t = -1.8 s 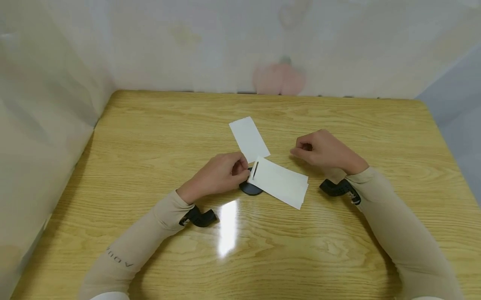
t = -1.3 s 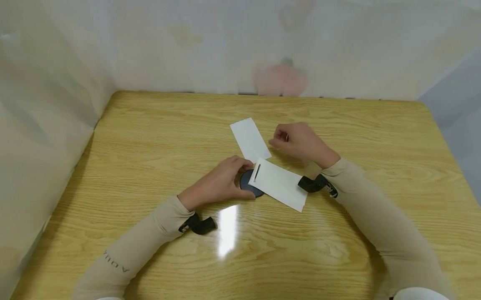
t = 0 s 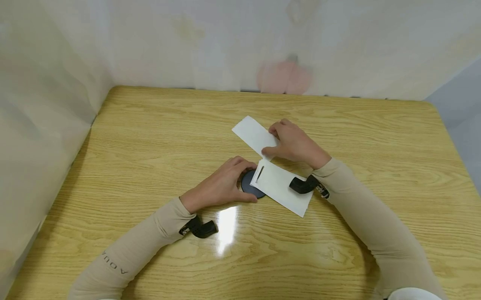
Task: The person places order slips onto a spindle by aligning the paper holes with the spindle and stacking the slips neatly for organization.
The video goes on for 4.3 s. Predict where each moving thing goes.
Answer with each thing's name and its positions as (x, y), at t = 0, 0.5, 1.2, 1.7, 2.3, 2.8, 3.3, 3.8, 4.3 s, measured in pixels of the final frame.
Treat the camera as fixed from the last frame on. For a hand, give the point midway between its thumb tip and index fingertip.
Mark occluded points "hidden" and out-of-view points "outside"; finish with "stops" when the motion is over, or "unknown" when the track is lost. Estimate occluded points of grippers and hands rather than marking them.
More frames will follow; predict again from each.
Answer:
white paper order slip: (256, 137) (257, 138) (263, 138) (272, 141) (282, 151) (289, 155) (298, 149) stops
left hand: (257, 185) (257, 185) (257, 185) (257, 185) (257, 185) (256, 185) (256, 185) (251, 178) (249, 151)
right hand: (267, 143) (268, 145) (273, 139) (279, 144) (288, 151) (295, 154) (306, 150) (311, 148) (314, 151)

